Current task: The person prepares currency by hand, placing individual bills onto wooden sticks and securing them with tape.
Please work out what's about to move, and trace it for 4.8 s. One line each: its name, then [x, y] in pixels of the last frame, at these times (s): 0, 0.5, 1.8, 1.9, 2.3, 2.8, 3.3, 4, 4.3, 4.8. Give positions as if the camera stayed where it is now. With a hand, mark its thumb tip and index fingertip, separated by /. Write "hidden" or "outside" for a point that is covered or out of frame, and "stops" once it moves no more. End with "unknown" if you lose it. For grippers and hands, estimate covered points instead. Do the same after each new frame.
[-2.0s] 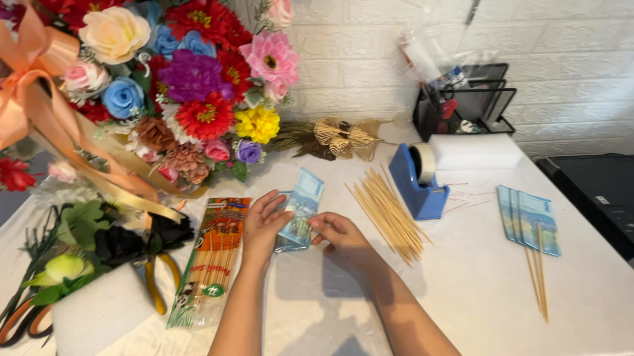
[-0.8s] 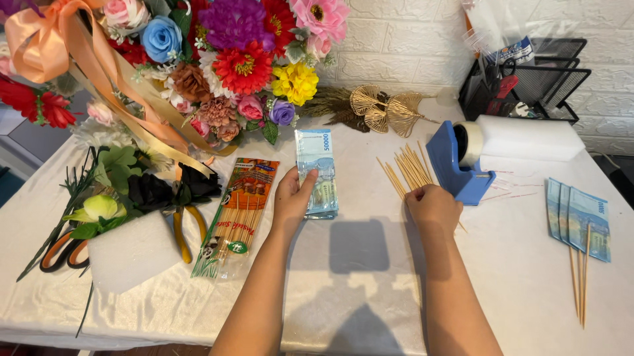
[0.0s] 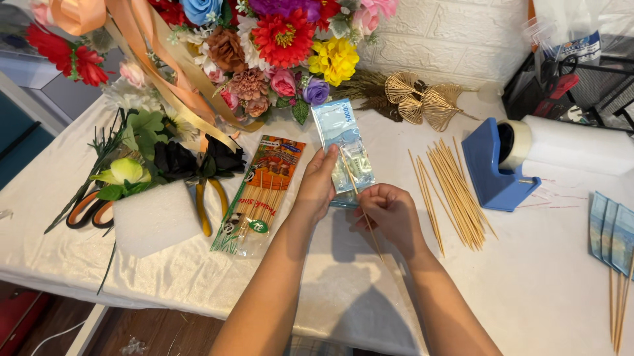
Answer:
blue banknote in plastic sleeve: [342, 145] [347, 146] [354, 142] [354, 142] [354, 143] [355, 141] [355, 143] stops
left hand: [328, 151]/[334, 145] [355, 162]/[349, 146] [363, 166]/[359, 155] stops

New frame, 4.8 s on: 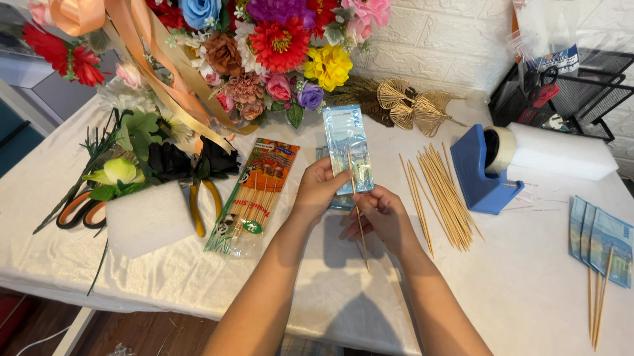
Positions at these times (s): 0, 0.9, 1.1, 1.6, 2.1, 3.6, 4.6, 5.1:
blue banknote in plastic sleeve: [348, 149] [348, 147] [349, 147] [338, 145] stops
wooden skewer: [359, 213] [357, 208] [357, 209] [351, 201] stops
left hand: [355, 171]/[352, 159] [353, 172]/[350, 161] [357, 170]/[353, 159] [347, 170]/[342, 159] [347, 166]/[341, 156] stops
right hand: [356, 197]/[352, 198] [416, 168]/[413, 168] [497, 162]/[512, 157] [510, 176]/[510, 179] [523, 178]/[525, 183] [510, 199]/[512, 201] [501, 191]/[506, 202] [501, 195]/[508, 204]

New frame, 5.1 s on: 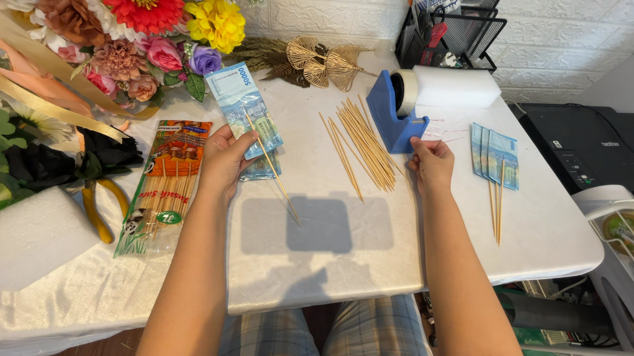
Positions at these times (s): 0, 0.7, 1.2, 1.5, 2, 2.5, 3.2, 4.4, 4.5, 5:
blue banknote in plastic sleeve: [245, 110] [250, 113] [247, 107] [235, 103] [239, 98] [239, 99] [235, 99] [237, 111] [242, 111] [243, 115]
left hand: [260, 132]/[252, 122] [264, 133]/[256, 124] [261, 127]/[255, 120] [260, 123]/[255, 112] [259, 122]/[255, 110] [255, 122]/[251, 107] [253, 122]/[248, 105] [234, 119]/[242, 130] [240, 121]/[247, 129] [234, 123]/[244, 133]
right hand: [412, 136]/[419, 143] [414, 134]/[418, 145] [279, 114]/[283, 114] [243, 110]/[245, 109] [258, 111]/[259, 114] [253, 111]/[259, 120] [244, 109]/[267, 127] [245, 115]/[269, 109] [241, 111]/[270, 91] [259, 133]/[276, 113]

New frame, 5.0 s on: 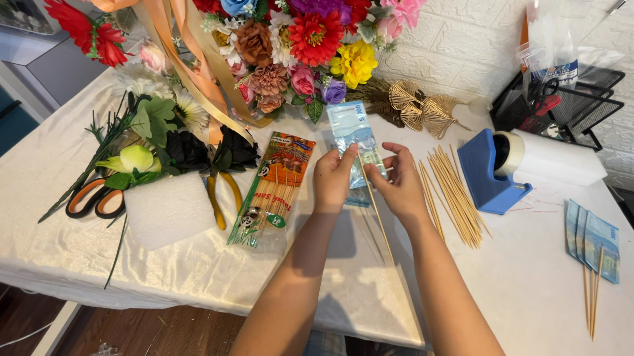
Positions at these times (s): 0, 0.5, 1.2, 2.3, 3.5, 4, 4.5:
blue banknote in plastic sleeve: [357, 144] [370, 149] [365, 158] [366, 166] [383, 166] [364, 147] [521, 120]
wooden skewer: [373, 205] [387, 211] [373, 217] [367, 225] [386, 229] [382, 210] [558, 201]
left hand: [348, 150]/[353, 160] [356, 150]/[366, 170] [355, 154]/[351, 179] [363, 163]/[355, 176] [369, 167]/[362, 173] [356, 144]/[349, 153] [327, 145]/[336, 141]
right hand: [369, 164]/[385, 148] [365, 148]/[369, 146] [361, 198]/[375, 177] [355, 185]/[356, 191] [365, 187]/[368, 181] [348, 204]/[352, 189] [463, 200]/[451, 193]

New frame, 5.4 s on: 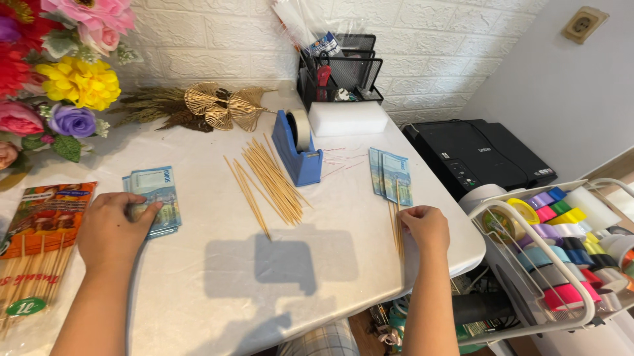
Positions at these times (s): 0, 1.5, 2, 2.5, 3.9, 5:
wooden skewer: [400, 227] [381, 216] stops
blue banknote in plastic sleeve: [157, 199] [153, 183] [137, 174] [159, 169] [153, 181] [162, 166]
wooden skewer: hidden hidden [213, 200] [184, 222] [183, 236] [185, 225]
left hand: [157, 203]/[142, 205] [138, 191]/[127, 181] [125, 186]/[70, 155] [156, 180]/[150, 175] [142, 185]/[145, 183] [161, 181]/[150, 162]
right hand: [403, 216]/[400, 220] [266, 175]/[268, 177] [210, 192]/[211, 194] [182, 219]/[181, 219] [174, 222]/[177, 225] [177, 208]/[182, 216]

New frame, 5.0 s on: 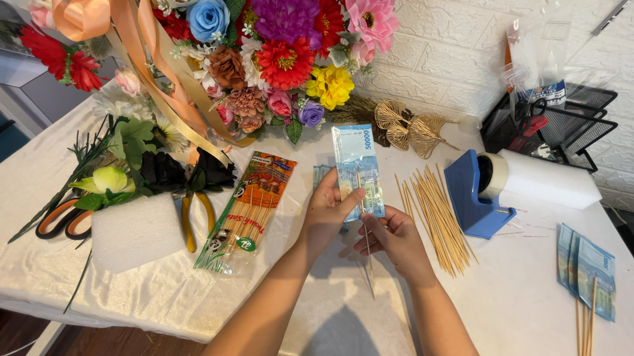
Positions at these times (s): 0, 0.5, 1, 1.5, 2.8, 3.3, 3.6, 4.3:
blue banknote in plastic sleeve: [358, 172] [357, 171] [357, 169] [353, 171] [333, 165] [339, 164] [342, 162] [343, 158]
wooden skewer: [366, 234] [364, 233] [363, 231] [362, 233] [349, 223] [354, 226] [357, 223] [364, 219]
left hand: [364, 189]/[357, 167] [362, 186]/[359, 185] [360, 187]/[356, 185] [359, 187]/[356, 179] [338, 179]/[332, 169] [344, 182]/[339, 172] [344, 183]/[339, 176] [354, 178]/[352, 172]
right hand: [364, 216]/[362, 224] [361, 214]/[361, 223] [369, 213]/[366, 217] [529, 204]/[528, 207] [499, 222]/[499, 231] [501, 243]/[510, 248] [460, 206]/[458, 206] [353, 171]/[356, 178]

